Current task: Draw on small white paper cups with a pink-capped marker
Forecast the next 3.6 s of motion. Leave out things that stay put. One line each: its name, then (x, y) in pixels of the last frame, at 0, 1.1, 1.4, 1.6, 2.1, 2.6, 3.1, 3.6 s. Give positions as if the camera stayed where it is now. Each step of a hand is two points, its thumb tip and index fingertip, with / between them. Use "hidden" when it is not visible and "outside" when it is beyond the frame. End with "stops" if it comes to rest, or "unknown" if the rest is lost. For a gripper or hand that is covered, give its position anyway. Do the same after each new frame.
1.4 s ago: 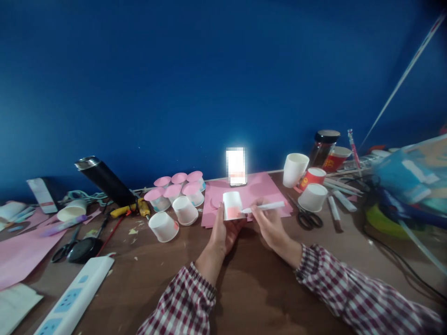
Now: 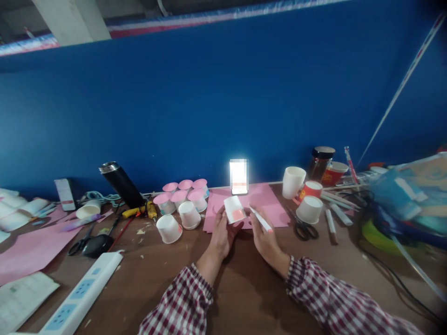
left hand: (227, 211)/(231, 205) (228, 210)/(238, 206) stops

